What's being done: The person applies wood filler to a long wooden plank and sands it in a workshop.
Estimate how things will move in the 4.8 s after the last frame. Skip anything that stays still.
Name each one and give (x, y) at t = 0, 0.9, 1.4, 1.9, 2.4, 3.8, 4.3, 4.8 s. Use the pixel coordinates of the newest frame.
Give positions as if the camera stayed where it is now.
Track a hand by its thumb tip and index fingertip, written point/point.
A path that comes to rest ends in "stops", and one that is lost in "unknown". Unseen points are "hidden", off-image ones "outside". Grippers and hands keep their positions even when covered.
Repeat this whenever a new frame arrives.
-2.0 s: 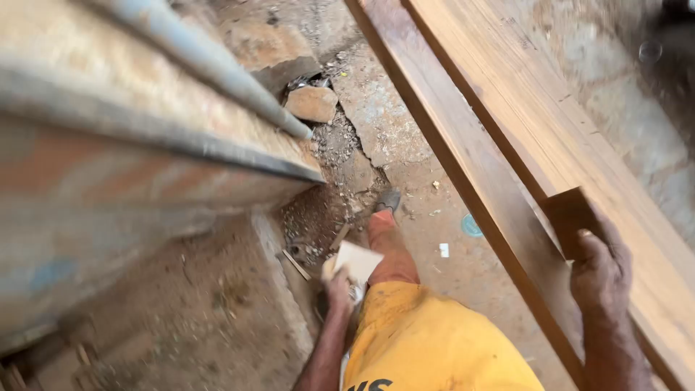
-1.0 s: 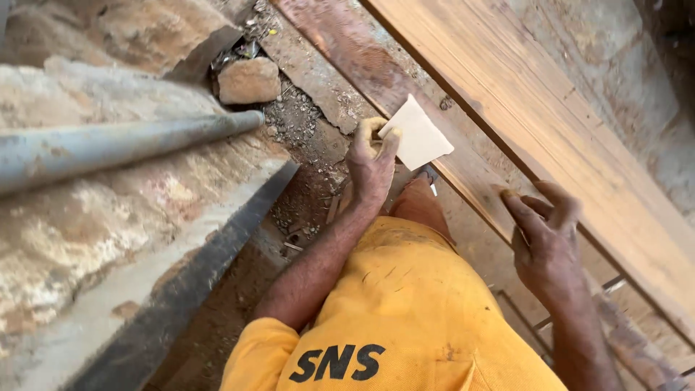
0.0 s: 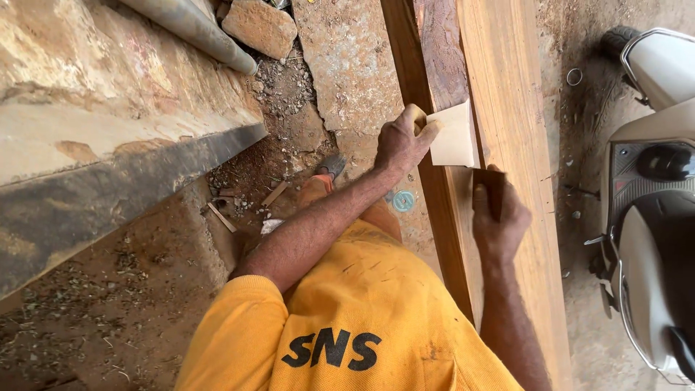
beige cardboard piece: (452, 135) (453, 141) (454, 138) (453, 139) (454, 138) (453, 121) (458, 122) (448, 125)
square metal scraper blade: (490, 190) (471, 110) (482, 103) (472, 107) (475, 107) (473, 140) (475, 168) (493, 201)
left hand: (438, 125)/(422, 117) (442, 119)/(431, 125) (447, 112)/(437, 122) (447, 113)/(436, 122) (448, 114)/(439, 124) (445, 111)/(435, 121) (443, 111)/(434, 124) (431, 108)/(425, 117)
right hand: (481, 185)/(497, 165) (469, 114)/(466, 91) (480, 104)/(478, 90) (470, 111)/(466, 92) (477, 109)/(470, 95) (469, 142)/(464, 121) (471, 171)/(467, 146) (482, 201)/(492, 175)

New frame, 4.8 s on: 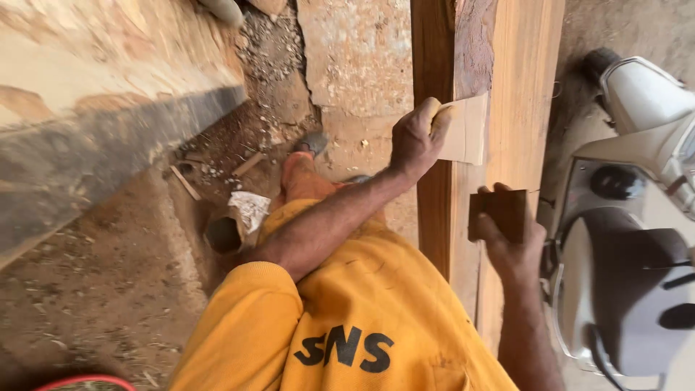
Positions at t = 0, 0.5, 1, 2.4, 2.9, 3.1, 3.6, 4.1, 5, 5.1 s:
beige cardboard piece: (464, 129) (450, 146) (477, 181) (430, 218) (443, 188) (453, 175) (453, 177) (439, 184) (443, 177) (442, 172)
square metal scraper blade: (497, 215) (463, 186) (465, 200) (463, 177) (472, 173) (476, 177) (477, 180) (463, 184) stops
narrow taped cardboard strip: hidden hidden hidden hidden (484, 173) (487, 174) (489, 174) (469, 182) (472, 184) (462, 185)
left hand: (450, 107)/(440, 116) (441, 130)/(430, 131) (477, 164)/(461, 162) (462, 200)/(450, 197) (470, 162)/(455, 164) (467, 164)/(454, 156) (465, 172)/(458, 168) (450, 179)/(445, 168) (456, 169)/(444, 166) (457, 162)/(447, 155)
right hand: (486, 214)/(501, 189) (463, 197)/(509, 191) (497, 193)/(512, 178) (451, 207)/(447, 201) (446, 200)/(452, 185) (458, 201)/(447, 188) (462, 188)/(452, 174) (447, 189)/(435, 178) (442, 200)/(438, 191) (437, 195)/(436, 188)

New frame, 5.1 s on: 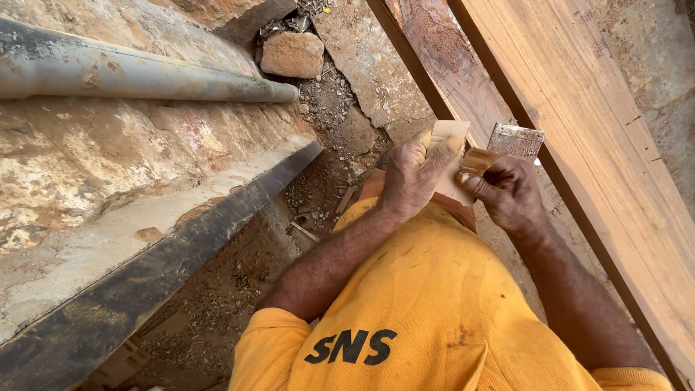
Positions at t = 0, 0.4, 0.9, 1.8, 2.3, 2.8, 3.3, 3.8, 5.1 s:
beige cardboard piece: (451, 159) (362, 114) (335, 201) (289, 186) (302, 181) (305, 182) (311, 176) (324, 115) hidden
narrow taped cardboard strip: (478, 162) (488, 195) (575, 42) outside outside outside outside outside outside
left hand: (456, 145)/(454, 139) (356, 100)/(360, 101) (338, 190)/(333, 194) (291, 175)/(287, 181) (304, 172)/(303, 175) (306, 172)/(304, 176) (314, 169)/(311, 171) (322, 107)/(316, 107) (390, 33)/(388, 36)
right hand: (461, 180)/(461, 172) (462, 176)/(468, 172) (564, 66)/(591, 32) (465, 11)/outside (466, 7)/outside (466, 6)/outside (465, 10)/outside outside outside

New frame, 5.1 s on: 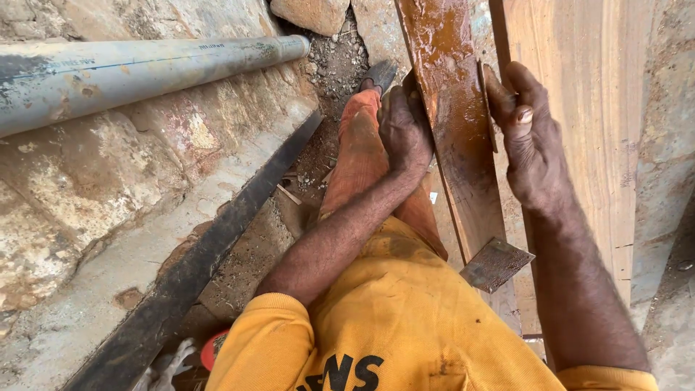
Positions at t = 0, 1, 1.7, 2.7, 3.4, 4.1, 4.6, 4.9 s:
beige cardboard piece: hidden hidden hidden hidden hidden (310, 179) (370, 70) (358, 18)
left hand: (413, 92)/(410, 92) (412, 95)/(413, 81) (390, 91)/(411, 88) (399, 94)/(398, 87) (366, 92)/(376, 90) (319, 178)/(307, 170) (371, 89)/(349, 74) (358, 38)/(341, 11)
right hand: (525, 109)/(520, 64) (554, 133)/(505, 77) (572, 86)/(525, 56) (484, 125)/(491, 80) (542, 90)/(553, 61) (537, 223)/(538, 189) (525, 247)/(533, 229) (535, 184)/(540, 166)

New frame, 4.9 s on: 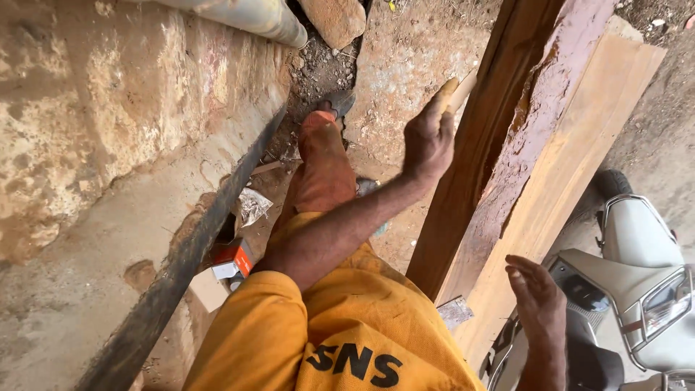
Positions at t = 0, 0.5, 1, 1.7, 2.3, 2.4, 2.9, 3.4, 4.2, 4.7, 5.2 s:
beige cardboard piece: (460, 93) (514, 72) (527, 60) (522, 59) (482, 64) (499, 61) (530, 50) (532, 53) (524, 66) (530, 65) (532, 68)
left hand: (448, 106)/(451, 79) (507, 106)/(503, 73) (521, 98)/(519, 58) (518, 89)/(519, 46) (471, 90)/(464, 60) (484, 96)/(479, 65) (529, 103)/(520, 66) (527, 102)/(525, 63) (511, 97)/(526, 55) (512, 103)/(533, 45) (513, 109)/(533, 55)
right hand: (511, 271)/(512, 259) (503, 263)/(502, 250) (494, 265)/(494, 251) (491, 265)/(491, 253) (500, 264)/(501, 254) (502, 262)/(505, 251) (494, 258)/(500, 249) (497, 256)/(500, 248) (522, 226)/(521, 221) (553, 158)/(527, 156) (532, 156)/(533, 140)

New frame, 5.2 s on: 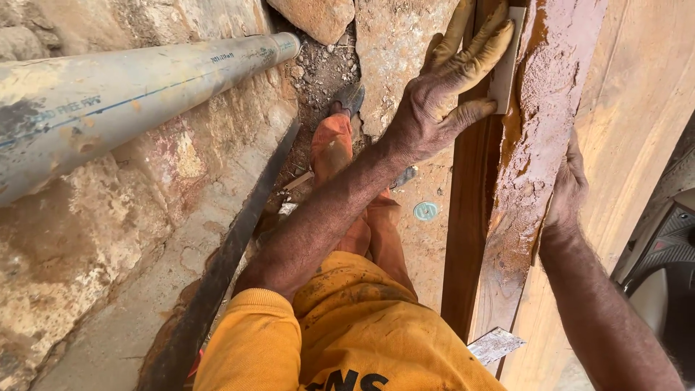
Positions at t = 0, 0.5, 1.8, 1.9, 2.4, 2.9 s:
beige cardboard piece: (507, 61) (506, 57) (486, 70) (476, 77) (455, 56) hidden
left hand: (499, 113)/(497, 49) (490, 97)/(490, 43) (477, 102)/(475, 51) (467, 101)/(465, 65) (458, 105)/(444, 49) (438, 193)/(439, 165)
right hand: (557, 147)/(558, 121) (533, 174)/(543, 137) (568, 169)/(544, 166) (594, 188)/(566, 178) (565, 218)/(531, 199) (556, 239)/(535, 213)

